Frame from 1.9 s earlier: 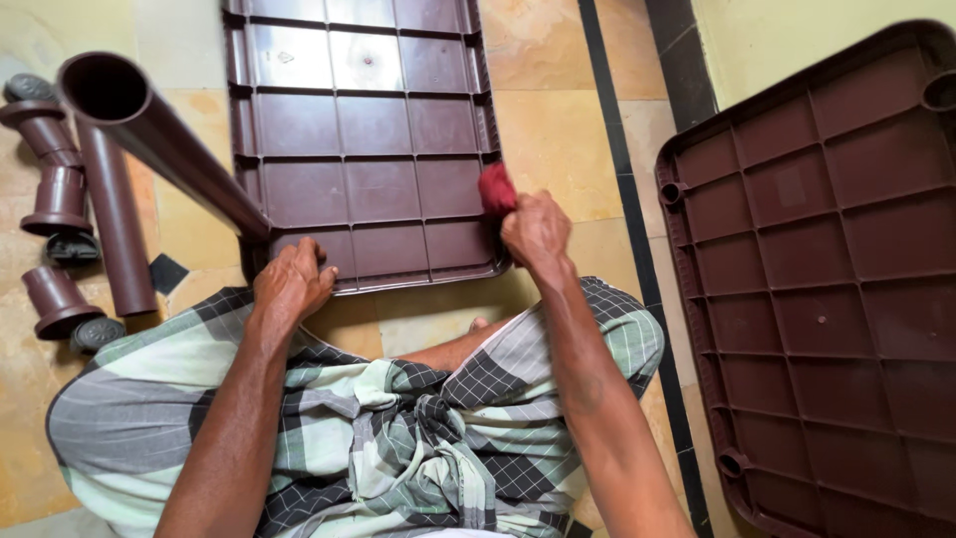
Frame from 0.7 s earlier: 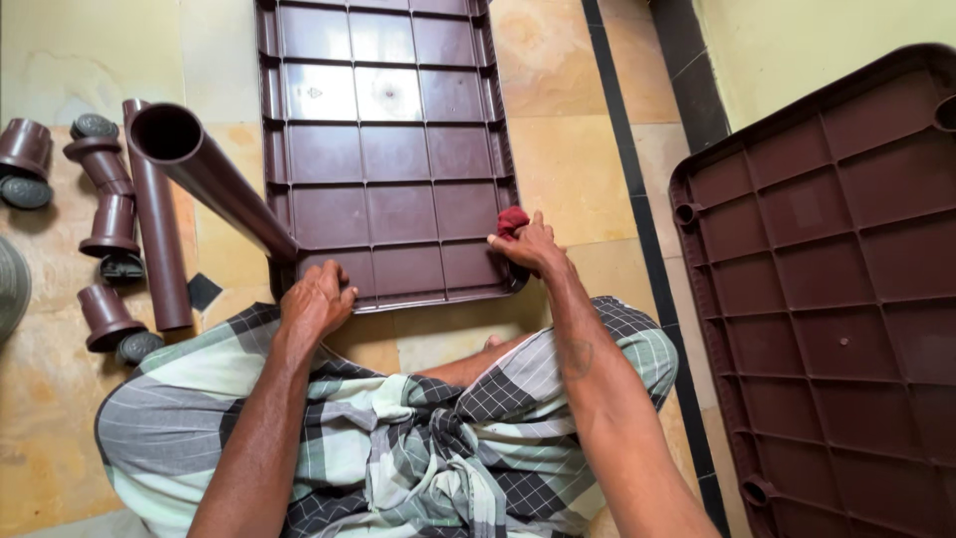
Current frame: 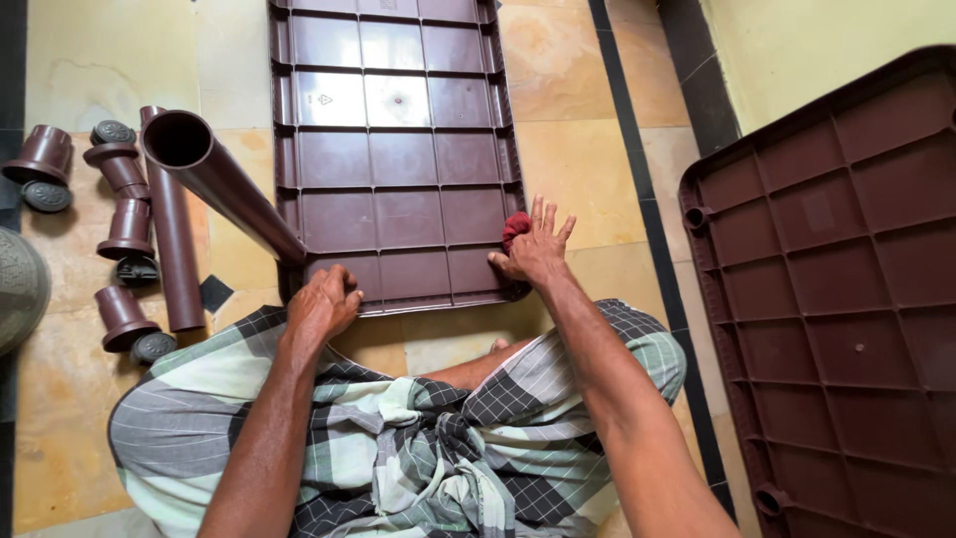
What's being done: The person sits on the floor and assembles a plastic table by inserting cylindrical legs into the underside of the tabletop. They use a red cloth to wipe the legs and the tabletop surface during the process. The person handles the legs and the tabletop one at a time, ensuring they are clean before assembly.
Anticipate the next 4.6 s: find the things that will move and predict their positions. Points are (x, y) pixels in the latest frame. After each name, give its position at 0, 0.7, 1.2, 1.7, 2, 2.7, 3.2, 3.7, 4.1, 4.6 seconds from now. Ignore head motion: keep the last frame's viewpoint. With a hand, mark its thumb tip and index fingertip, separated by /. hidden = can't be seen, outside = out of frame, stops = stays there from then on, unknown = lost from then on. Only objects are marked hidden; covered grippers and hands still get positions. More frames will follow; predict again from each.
red cloth: (517, 229) (517, 229) (518, 234) (529, 229) (485, 269) (405, 294) (407, 313) (418, 305) (421, 308) (440, 265)
left hand: (357, 293)/(345, 280) (354, 295)/(342, 281) (354, 294)/(342, 282) (355, 291)/(345, 281) (380, 283)/(385, 277) (384, 283)/(379, 246) (398, 287)/(398, 262) (406, 289)/(405, 268) (414, 310)/(417, 300) (369, 277)/(358, 262)
right hand: (489, 258)/(523, 250) (490, 255)/(522, 259) (490, 258)/(524, 264) (533, 205)/(530, 244) (507, 229)/(474, 236) (438, 281)/(421, 288) (436, 278)/(418, 284) (436, 279)/(428, 273) (458, 272)/(448, 260) (465, 245)/(456, 240)

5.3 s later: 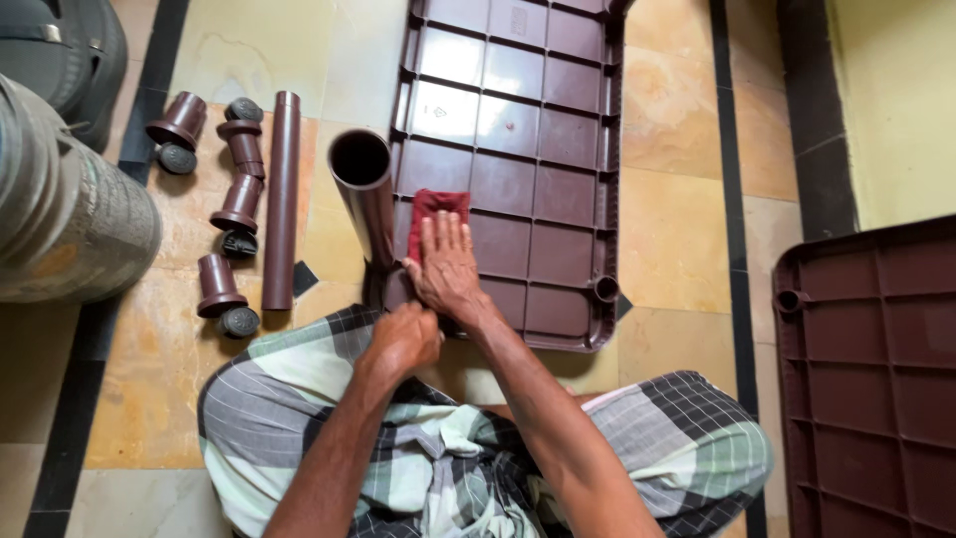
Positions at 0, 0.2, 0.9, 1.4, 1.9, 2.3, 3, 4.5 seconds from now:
red cloth: (439, 214) (416, 224) (473, 195) (420, 171) (490, 182) (528, 190) (554, 186) (598, 183)
left hand: (435, 331)/(424, 327) (444, 345)/(428, 334) (456, 297)/(441, 260) (461, 320)/(442, 269) (463, 319)/(442, 264) (462, 318)/(444, 263) (484, 234)/(461, 193) (488, 237)/(465, 196)
right hand: (410, 258)/(428, 216) (408, 274)/(409, 233) (476, 185)/(466, 180) (411, 221)/(411, 181) (458, 217)/(474, 186) (498, 219)/(512, 199) (515, 210)/(548, 185) (565, 207)/(598, 185)

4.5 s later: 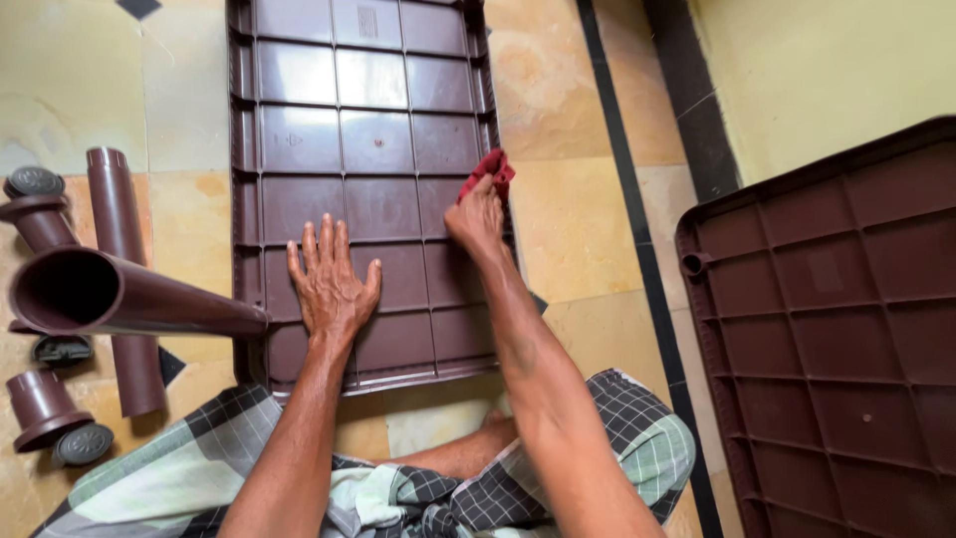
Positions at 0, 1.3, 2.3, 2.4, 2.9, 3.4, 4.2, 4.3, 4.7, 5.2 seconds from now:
red cloth: (488, 175) (495, 184) (429, 214) (444, 243) (366, 185) (397, 145) (350, 119) (345, 135) (271, 114) (393, 196)
right hand: (459, 208)/(490, 176) (433, 206)/(488, 168) (435, 211)/(431, 193) (411, 217)/(406, 200) (363, 200)/(374, 169) (400, 170)/(391, 151) (369, 133)/(361, 120) (361, 133)/(346, 121) (259, 157)/(254, 132) (419, 201)/(394, 184)

